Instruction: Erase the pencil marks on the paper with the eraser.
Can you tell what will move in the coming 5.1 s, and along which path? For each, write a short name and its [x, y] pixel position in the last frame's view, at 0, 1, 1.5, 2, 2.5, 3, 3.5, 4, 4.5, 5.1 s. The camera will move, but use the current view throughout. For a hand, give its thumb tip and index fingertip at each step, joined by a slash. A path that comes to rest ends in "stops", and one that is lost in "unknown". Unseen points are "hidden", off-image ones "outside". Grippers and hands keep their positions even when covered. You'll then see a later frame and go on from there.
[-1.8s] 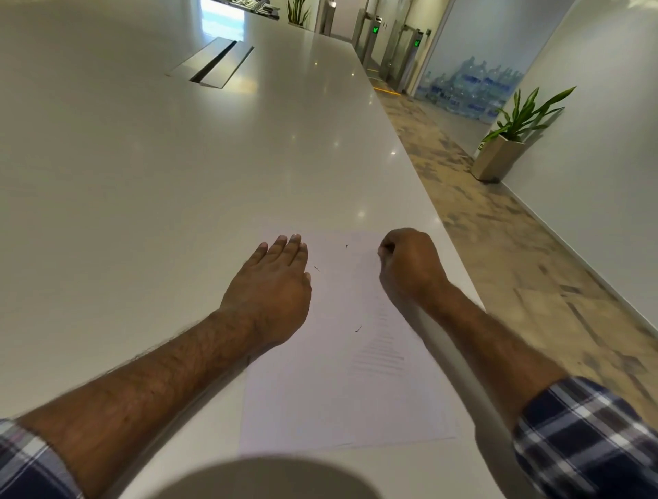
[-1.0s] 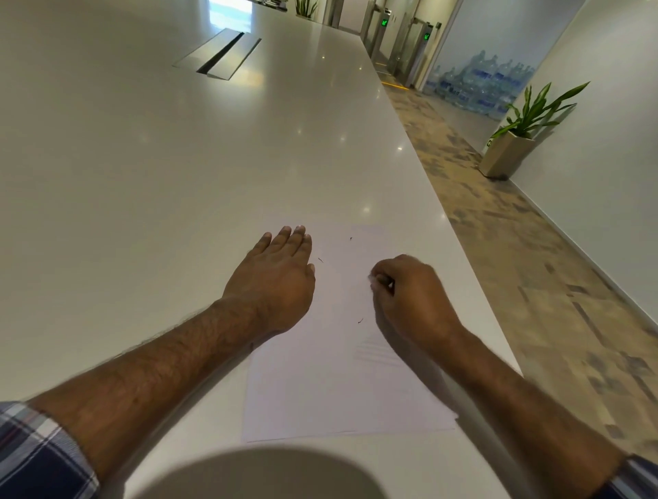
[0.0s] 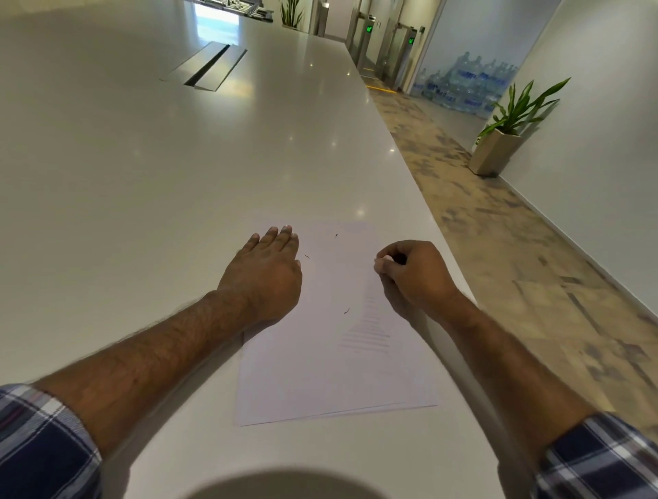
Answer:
small white eraser: [385, 260] [361, 300] [370, 264] [351, 315] [375, 310] [362, 326] [368, 336] [419, 321] [417, 322] [426, 315]
left hand: [294, 260]/[293, 231] [330, 281]/[326, 249] [329, 281]/[325, 248] [328, 281]/[324, 249] [328, 283]/[324, 250] [327, 281]/[322, 248] [328, 283]/[324, 250] [329, 284]/[324, 257] [364, 278]/[378, 266] [350, 279]/[356, 282]
right hand: [384, 260]/[382, 262] [378, 290]/[370, 302] [383, 261]/[374, 270] [353, 319]/[355, 338] [378, 308]/[384, 328] [355, 330]/[356, 349] [368, 333]/[370, 353] [424, 314]/[419, 317] [419, 319]/[415, 315] [434, 315]/[422, 322]

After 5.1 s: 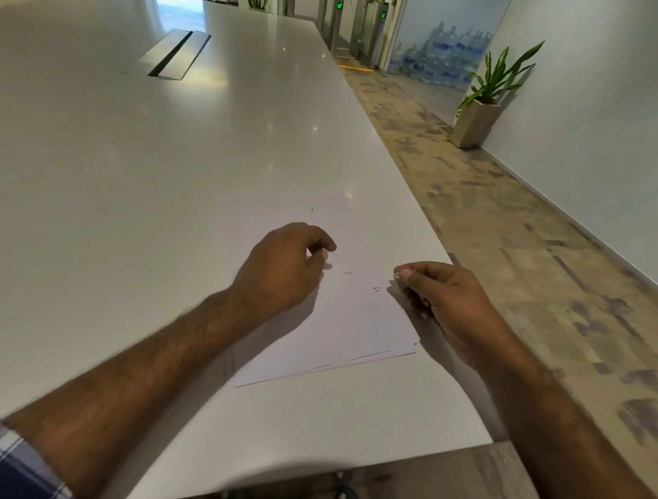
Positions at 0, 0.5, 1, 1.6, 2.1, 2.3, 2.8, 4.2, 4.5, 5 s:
small white eraser: [399, 276] [386, 297] [336, 300] [322, 299] [371, 286] [325, 326] [384, 314] [374, 265] [358, 277] [393, 280]
left hand: [323, 248]/[330, 251] [323, 289]/[324, 256] [310, 291]/[312, 254] [309, 292]/[312, 255] [307, 293]/[311, 254] [307, 294]/[311, 256] [305, 294]/[309, 256] [306, 294]/[310, 256] [306, 293]/[310, 256] [314, 295]/[313, 259]
right hand: [406, 274]/[396, 283] [386, 295]/[384, 281] [347, 292]/[348, 318] [331, 298]/[345, 326] [380, 289]/[382, 310] [342, 316]/[350, 347] [383, 311]/[381, 335] [384, 262]/[383, 282] [366, 272]/[369, 295] [388, 268]/[379, 281]

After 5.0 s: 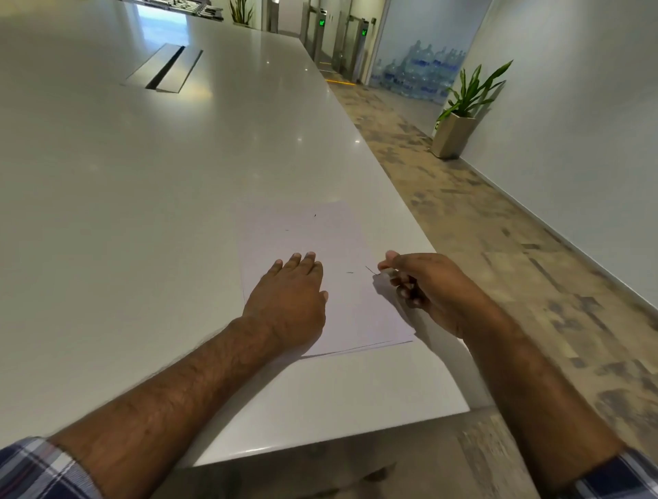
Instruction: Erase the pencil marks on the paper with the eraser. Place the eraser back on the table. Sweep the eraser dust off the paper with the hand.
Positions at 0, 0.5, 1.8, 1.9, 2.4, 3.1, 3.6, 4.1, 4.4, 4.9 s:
small white eraser: [392, 272] [376, 303] [357, 183] [353, 184] [351, 187] stops
left hand: [321, 287]/[318, 256] [327, 275]/[324, 245] [287, 194]/[284, 207] [266, 198]/[273, 201] [222, 214]/[229, 190] [239, 227]/[238, 203] [255, 241]/[246, 234] [254, 243]/[247, 238] [256, 242]/[249, 230] [254, 242]/[242, 245]
right hand: [386, 261]/[379, 273] [390, 277]/[383, 274] [355, 185]/[355, 185] [353, 184]/[352, 184] [348, 184]/[357, 177] [363, 211]/[354, 210] [279, 206]/[290, 191] [308, 240]/[348, 224] [254, 224]/[283, 204] [275, 237]/[326, 221]

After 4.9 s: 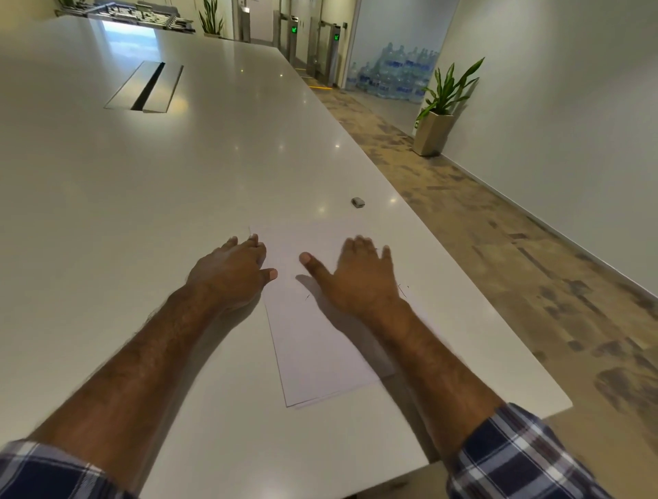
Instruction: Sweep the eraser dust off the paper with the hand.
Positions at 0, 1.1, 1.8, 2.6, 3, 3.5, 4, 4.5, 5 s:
left hand: [274, 268]/[260, 271] [274, 268]/[262, 260] [272, 269]/[262, 262] [272, 270]/[261, 258] [273, 269]/[258, 248] [358, 258]/[343, 231] [363, 276]/[348, 256] [359, 277]/[346, 257] [383, 273]/[366, 250]
right hand: [300, 262]/[344, 238] [361, 295]/[393, 261] [390, 319]/[401, 270] [392, 274]/[389, 242] [449, 298]/[416, 266] [450, 306]/[419, 279] [449, 346]/[423, 280] [476, 333]/[437, 291] [436, 333]/[429, 318]

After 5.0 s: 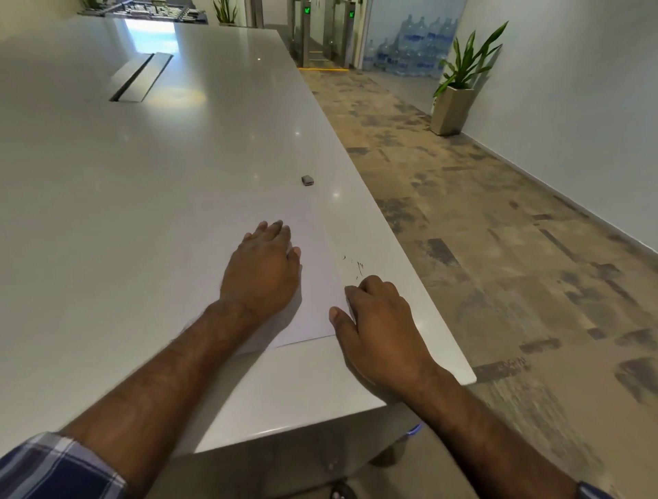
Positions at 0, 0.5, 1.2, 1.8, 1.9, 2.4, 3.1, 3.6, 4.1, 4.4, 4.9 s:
left hand: [293, 247]/[286, 225] [306, 266]/[296, 241] [306, 267]/[297, 243] [306, 267]/[298, 243] [306, 266]/[298, 241] [305, 267]/[297, 242] [303, 269]/[298, 245] [306, 273]/[304, 279] [308, 281]/[303, 288] [385, 248]/[356, 229] [523, 213]/[474, 194]
right hand: [331, 305]/[340, 292] [328, 281]/[337, 243] [363, 304]/[357, 253] [337, 312]/[347, 256] [332, 310]/[344, 256] [341, 304]/[361, 255] [398, 315]/[383, 266] [412, 297]/[398, 255] [411, 283]/[412, 241] [447, 254]/[454, 222] [538, 243]/[536, 221]

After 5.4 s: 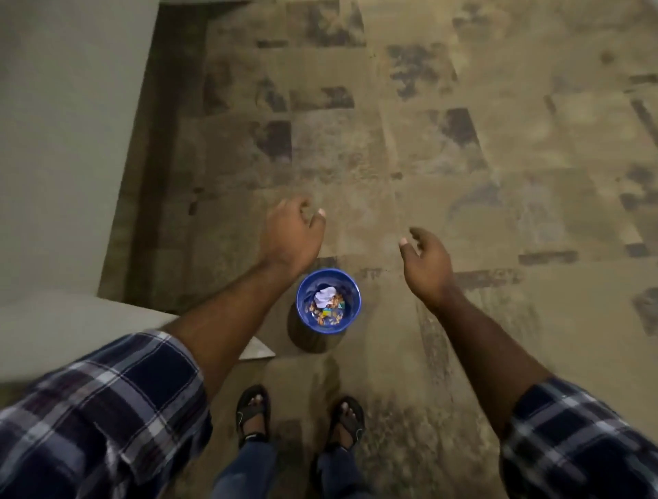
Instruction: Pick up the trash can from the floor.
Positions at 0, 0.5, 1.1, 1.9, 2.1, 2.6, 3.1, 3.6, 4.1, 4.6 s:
blue plastic trash can: [328, 301] [328, 301] [328, 298] [307, 207] [290, 180] [255, 170] [235, 164] [209, 204] [223, 192] [246, 211]
left hand: [316, 218]/[307, 216] [313, 314]/[302, 310] [306, 311]/[305, 302] [238, 246]/[240, 241] [192, 226]/[164, 194] outside [12, 89]/outside [100, 102]/outside outside [111, 42]/[118, 33]
right hand: [402, 248]/[407, 242] [350, 319]/[354, 316] [340, 317]/[345, 315] [337, 231]/[343, 236] [326, 215]/[328, 217] [270, 188]/[269, 194] [232, 180]/[230, 182] [193, 210]/[181, 215] [216, 221]/[215, 217] [257, 241]/[257, 239]

